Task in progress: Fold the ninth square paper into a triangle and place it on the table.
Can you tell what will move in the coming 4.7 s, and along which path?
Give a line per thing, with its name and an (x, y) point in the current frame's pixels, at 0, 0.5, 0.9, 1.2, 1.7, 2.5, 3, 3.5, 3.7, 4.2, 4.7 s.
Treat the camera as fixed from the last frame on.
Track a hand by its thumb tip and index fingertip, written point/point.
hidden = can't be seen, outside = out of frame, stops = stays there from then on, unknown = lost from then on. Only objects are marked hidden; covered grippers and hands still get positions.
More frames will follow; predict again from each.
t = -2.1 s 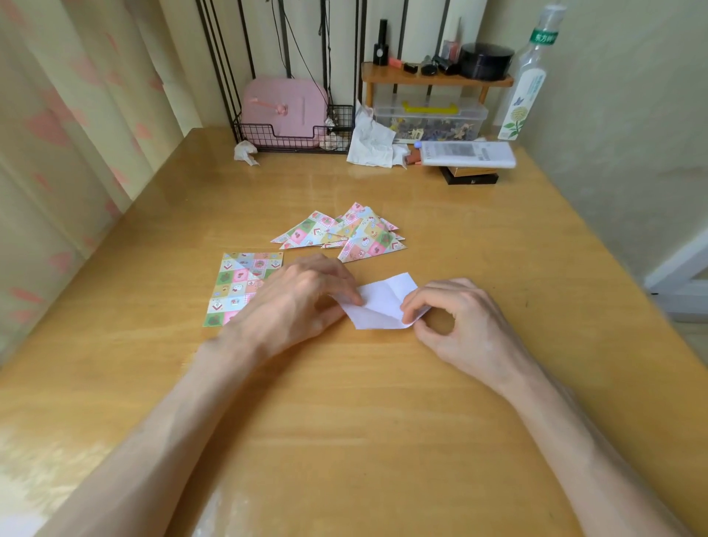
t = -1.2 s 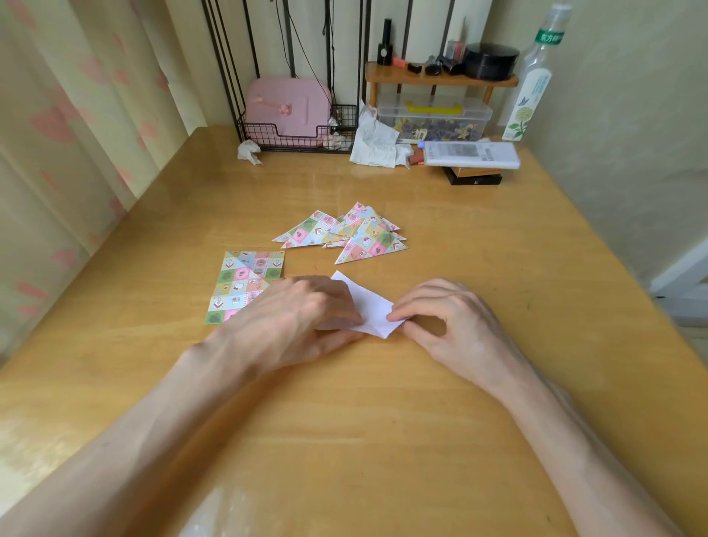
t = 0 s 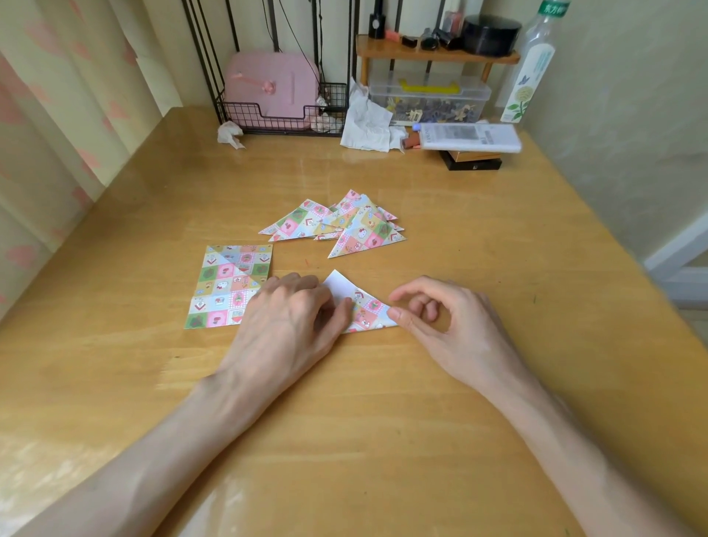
patterned origami paper with white back: (355, 307) (355, 306) (356, 306) (356, 306) (355, 306) (356, 306) (365, 313) stops
left hand: (348, 300)/(317, 323) (345, 297)/(309, 326) (346, 300)/(311, 326) (346, 300)/(312, 324) (346, 301)/(312, 325) (348, 299)/(319, 317) (353, 305)/(370, 306) (357, 316)/(372, 308) stops
right hand: (393, 312)/(394, 305) (393, 315)/(388, 315) (393, 312)/(387, 313) (394, 313)/(388, 314) (394, 313)/(389, 316) (393, 316)/(390, 319) (393, 316)/(391, 320) (416, 284)/(411, 271) (396, 302)/(402, 278) (396, 310)/(397, 288) (394, 309)/(397, 289)

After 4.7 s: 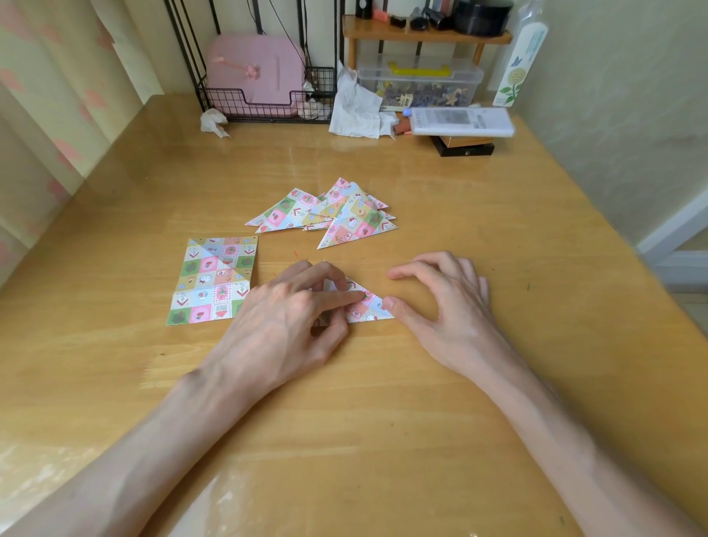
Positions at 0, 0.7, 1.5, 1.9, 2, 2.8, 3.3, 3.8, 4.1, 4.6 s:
patterned origami paper with white back: (361, 304) (360, 301) (353, 298) (353, 297) (353, 297) (346, 296) (340, 298) (336, 299) (336, 298) (330, 300)
left hand: (348, 305)/(364, 295) (367, 309)/(363, 295) (362, 311)/(365, 292) (356, 309)/(345, 307) (354, 310)/(345, 310) (352, 304)/(349, 300) (340, 330)/(340, 306) (320, 330)/(308, 303) (319, 320)/(319, 313) (309, 318)/(320, 317)
right hand: (385, 300)/(389, 279) (384, 300)/(385, 275) (370, 306)/(381, 274) (358, 310)/(378, 274) (357, 308)/(379, 274) (356, 307)/(380, 274) (355, 306)/(379, 274) (356, 308)/(379, 274) (351, 307)/(359, 303) (318, 315)/(350, 303)

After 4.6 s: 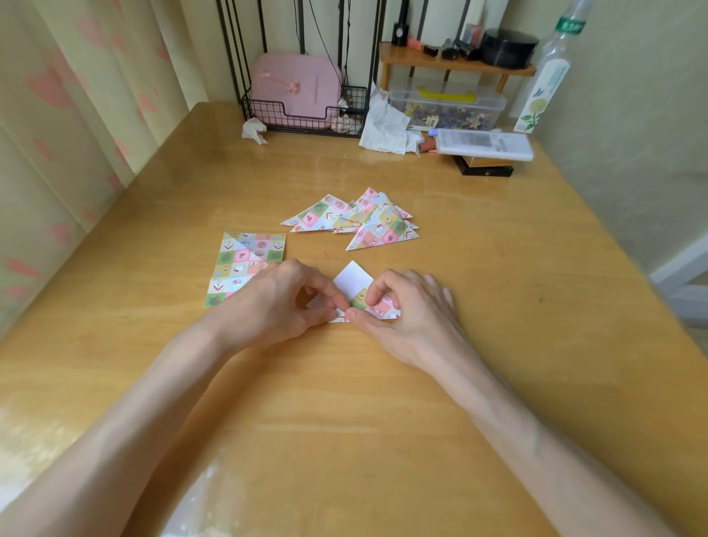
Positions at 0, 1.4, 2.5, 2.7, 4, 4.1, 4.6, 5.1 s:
patterned origami paper with white back: (357, 297) (360, 294) (367, 297) (367, 296) (375, 287) (382, 283) (377, 284) (374, 293)
left hand: (337, 311)/(347, 310) (357, 310)/(351, 303) (369, 311)/(346, 304) (369, 312)/(346, 305) (359, 342)/(370, 268) (351, 319)/(368, 267) (335, 290)/(345, 287) (365, 321)/(367, 316)
right hand: (346, 309)/(374, 301) (354, 303)/(368, 296) (396, 304)/(415, 264) (405, 305)/(422, 265) (417, 284)/(411, 276) (424, 282)/(416, 277) (431, 254)/(422, 267) (382, 306)/(385, 302)

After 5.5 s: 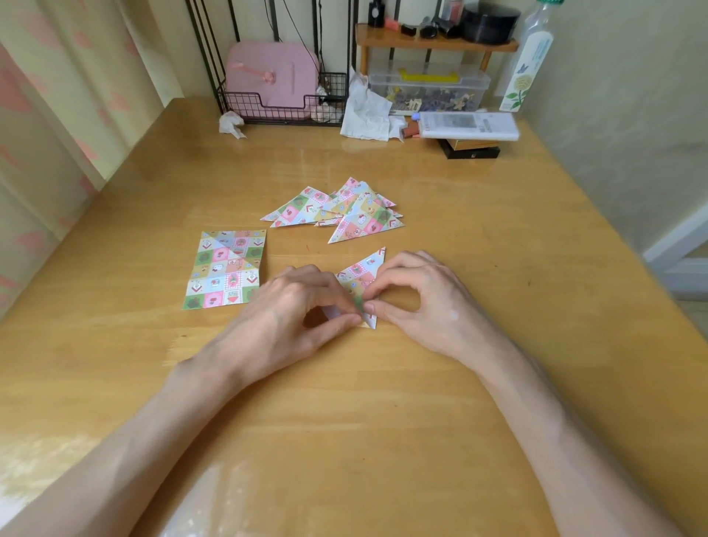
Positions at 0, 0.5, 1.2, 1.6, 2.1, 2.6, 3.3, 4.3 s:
left hand: (361, 318)/(360, 318) (365, 308)/(346, 314) (350, 306)/(332, 312) (354, 310)/(337, 311) (349, 309)/(337, 309) (347, 310)/(337, 307) (327, 300)/(340, 306) (348, 309)/(335, 305)
right hand: (365, 307)/(365, 300) (365, 314)/(363, 298) (361, 317)/(361, 297) (362, 316)/(362, 298) (353, 308)/(360, 297) (346, 312)/(359, 297) (333, 315)/(354, 297) (364, 320)/(356, 295)

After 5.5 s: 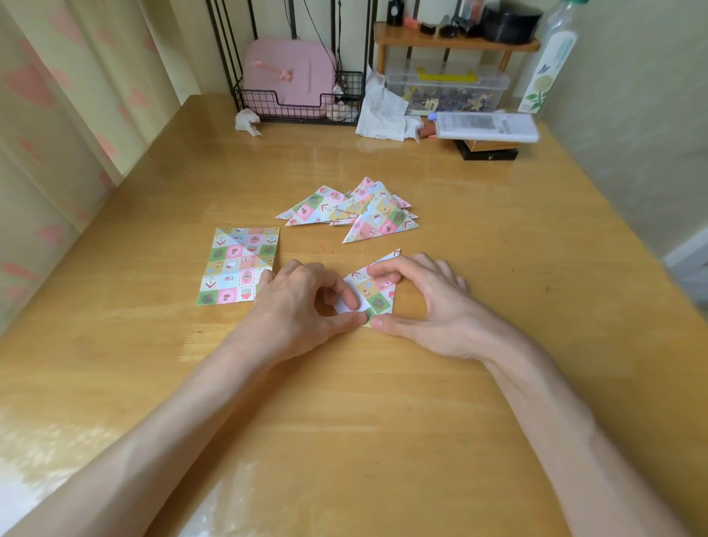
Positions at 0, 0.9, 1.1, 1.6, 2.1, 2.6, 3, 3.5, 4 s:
left hand: (369, 310)/(352, 305) (336, 291)/(348, 285) (340, 303)/(353, 282) (360, 315)/(364, 313) (365, 321)/(362, 316) (366, 297)/(332, 307) (372, 295)/(330, 313) (375, 299)/(332, 317) (373, 302)/(332, 314)
right hand: (374, 320)/(369, 275) (360, 302)/(366, 273) (375, 287)/(372, 268) (411, 286)/(398, 254) (402, 328)/(403, 321) (398, 313)/(408, 314) (392, 304)/(412, 314) (390, 308)/(411, 314) (388, 307)/(401, 303)

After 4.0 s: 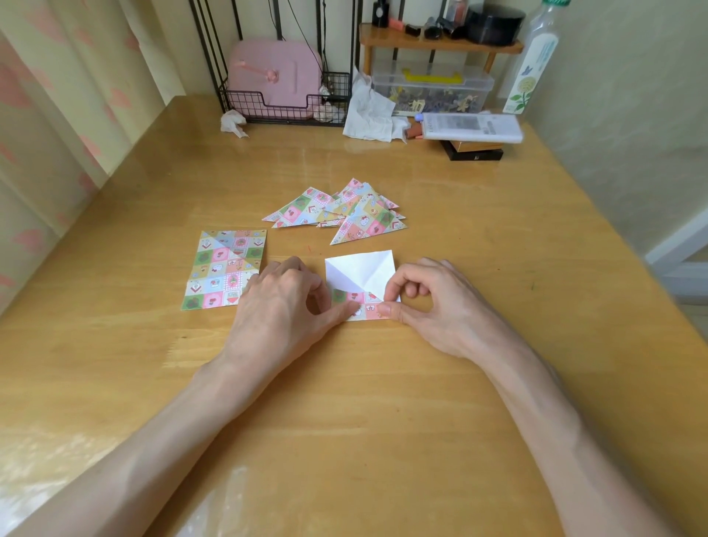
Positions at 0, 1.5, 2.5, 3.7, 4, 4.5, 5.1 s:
left hand: (361, 303)/(320, 316) (367, 299)/(347, 291) (374, 308)/(363, 300) (344, 321)/(357, 296) (336, 318)/(352, 294) (285, 297)/(352, 294) (281, 298)/(352, 293)
right hand: (376, 308)/(389, 304) (373, 307)/(379, 305) (366, 300)/(373, 298) (344, 316)/(374, 297) (339, 316)/(372, 298) (328, 319)/(370, 296) (322, 321)/(364, 290)

